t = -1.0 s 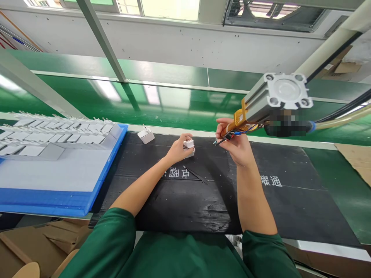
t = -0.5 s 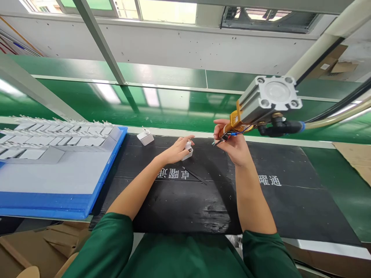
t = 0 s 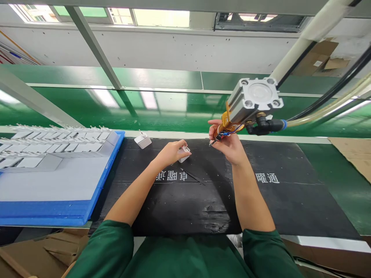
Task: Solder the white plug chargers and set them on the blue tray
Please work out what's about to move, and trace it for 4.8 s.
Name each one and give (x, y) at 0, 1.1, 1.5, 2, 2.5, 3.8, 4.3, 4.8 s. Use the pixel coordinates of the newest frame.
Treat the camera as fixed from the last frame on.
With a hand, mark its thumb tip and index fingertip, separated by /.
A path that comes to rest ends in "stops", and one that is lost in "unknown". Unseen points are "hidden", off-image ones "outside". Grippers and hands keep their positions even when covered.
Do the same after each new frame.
white plug charger: (184, 154) (184, 153) (184, 153) (184, 153) (184, 152) (174, 144) (142, 139) (136, 137)
white plug charger: (143, 141) (143, 141) (143, 141) (143, 141) (143, 141) (143, 141) (135, 138) (126, 135)
left hand: (190, 152)/(188, 149) (187, 154)/(192, 144) (187, 154)/(191, 145) (185, 153)/(190, 147) (188, 154)/(190, 147) (178, 146)/(175, 141) (149, 142)/(147, 131) (121, 122)/(133, 123)

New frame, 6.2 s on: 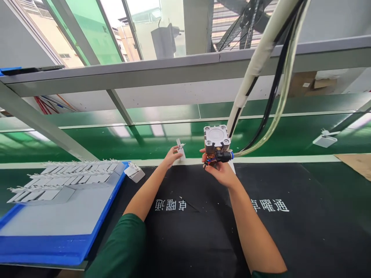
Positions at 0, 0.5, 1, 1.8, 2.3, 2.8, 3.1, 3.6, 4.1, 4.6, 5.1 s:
pneumatic dispensing tool with orange nozzle: (215, 146) (218, 142) (218, 144) (218, 150) (219, 150) (218, 151) (217, 157) (219, 158) (217, 148) stops
white plug charger: (180, 152) (184, 178) (183, 177) (184, 180) (183, 179) (186, 179) (189, 183) (185, 179) (172, 176) (175, 177) (177, 177)
left hand: (182, 155)/(180, 148) (190, 184)/(192, 164) (185, 182)/(197, 173) (195, 184)/(193, 176) (197, 184)/(193, 173) (197, 184)/(194, 174) (202, 188)/(199, 180) (198, 184)/(195, 176) (185, 173)/(186, 169) (188, 180)/(186, 174) (188, 173)/(190, 168)
right hand: (203, 165)/(202, 159) (201, 166)/(202, 157) (198, 169)/(197, 155) (186, 179)/(187, 163) (188, 175)/(189, 160) (186, 182)/(187, 162) (182, 187)/(184, 166) (189, 189)/(186, 165) (191, 179)/(189, 160) stops

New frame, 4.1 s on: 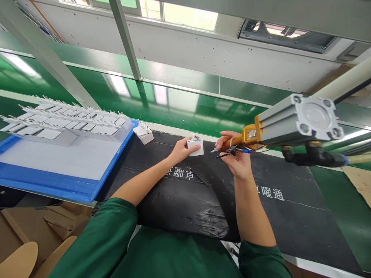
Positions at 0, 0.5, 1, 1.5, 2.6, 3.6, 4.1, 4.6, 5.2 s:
pneumatic dispensing tool with orange nozzle: (271, 127) (269, 126) (268, 126) (267, 127) (263, 128) (263, 126) (264, 127) (264, 128) (252, 135)
white plug charger: (146, 136) (146, 136) (146, 136) (146, 136) (146, 136) (144, 134) (143, 133) (112, 140) hidden
white plug charger: (140, 130) (140, 130) (140, 130) (140, 130) (140, 130) (137, 130) (136, 130) (98, 140) hidden
white plug charger: (196, 147) (195, 148) (195, 149) (195, 150) (197, 150) (150, 136) (149, 136) (127, 139) hidden
left hand: (200, 146)/(199, 143) (199, 154)/(197, 148) (199, 148)/(200, 143) (198, 150)/(202, 141) (200, 152)/(200, 144) (156, 140)/(144, 121) (150, 135)/(142, 121) (96, 136)/(113, 124) (105, 145)/(76, 127)

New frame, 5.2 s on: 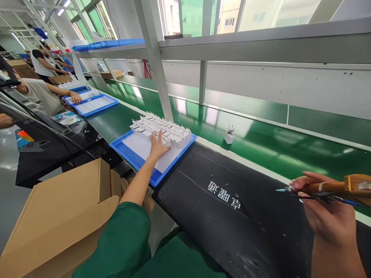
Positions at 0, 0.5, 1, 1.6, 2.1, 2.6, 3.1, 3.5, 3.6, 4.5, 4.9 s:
pneumatic dispensing tool with orange nozzle: (356, 186) (360, 185) outside outside outside outside outside outside outside outside outside
white plug charger: (230, 137) (230, 137) (230, 137) (228, 124) (266, 185) (260, 184) (258, 183) (257, 184) (257, 183) (259, 191) (252, 178)
left hand: (170, 147)/(160, 131) (164, 146)/(150, 144) (193, 144)/(185, 142) (218, 134)/(215, 125) (243, 191)/(257, 173) (247, 191)/(250, 180) (252, 192)/(253, 184) (255, 194)/(253, 187) (255, 193)/(253, 186) (265, 207)/(266, 191) (254, 189)/(253, 178)
right hand: (297, 191)/(304, 174) (297, 190)/(304, 173) (297, 189)/(302, 174) (298, 189)/(302, 174) (295, 191)/(299, 173) (295, 195)/(298, 173) (277, 195)/(289, 178) (281, 190)/(293, 172) (280, 191)/(293, 172) (275, 204)/(284, 185) (286, 208)/(287, 178)

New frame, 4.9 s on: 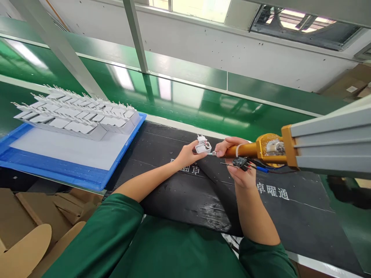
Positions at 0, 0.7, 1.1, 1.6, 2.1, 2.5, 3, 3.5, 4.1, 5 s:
pneumatic dispensing tool with orange nozzle: (304, 147) (298, 126) (298, 126) (296, 126) (294, 126) (292, 125) (288, 125) (287, 126) (286, 123) (282, 123)
white plug charger: (202, 147) (200, 149) (200, 146) (194, 146) (195, 145) (195, 146) (195, 146) (194, 145) (176, 130) (153, 120)
left hand: (207, 154)/(205, 145) (204, 149)/(203, 145) (203, 151)/(201, 145) (198, 152)/(195, 146) (195, 146)/(201, 138) (200, 149)/(199, 144) (199, 148)/(196, 143) (198, 147)/(194, 139) (174, 120)/(179, 126) (144, 100)/(161, 108)
right hand: (227, 165)/(227, 139) (228, 151)/(235, 131) (228, 150)/(234, 131) (229, 150)/(235, 132) (228, 151)/(235, 132) (228, 151)/(235, 132) (228, 151)/(235, 132) (228, 151)/(233, 132) (231, 147)/(236, 131) (234, 146)/(238, 131)

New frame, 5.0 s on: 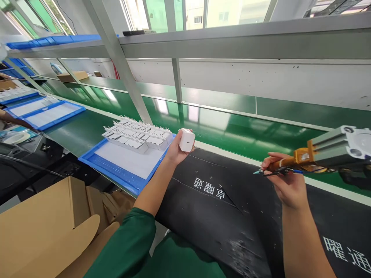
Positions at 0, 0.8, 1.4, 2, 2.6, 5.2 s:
pneumatic dispensing tool with orange nozzle: (322, 152) (320, 151) (321, 150) (320, 153) (321, 151) (300, 167)
white plug charger: (187, 141) (145, 145) hidden hidden hidden hidden
left hand: (182, 126)/(193, 132) (154, 148)/(150, 142) (151, 148)/(139, 134) (145, 157)/(143, 157) (158, 153)/(157, 150) (229, 165)/(228, 158)
right hand: (264, 171)/(268, 156) (263, 171)/(268, 157) (263, 172)/(270, 157) (263, 172)/(269, 157) (263, 172)/(269, 156) (291, 188)/(280, 185)

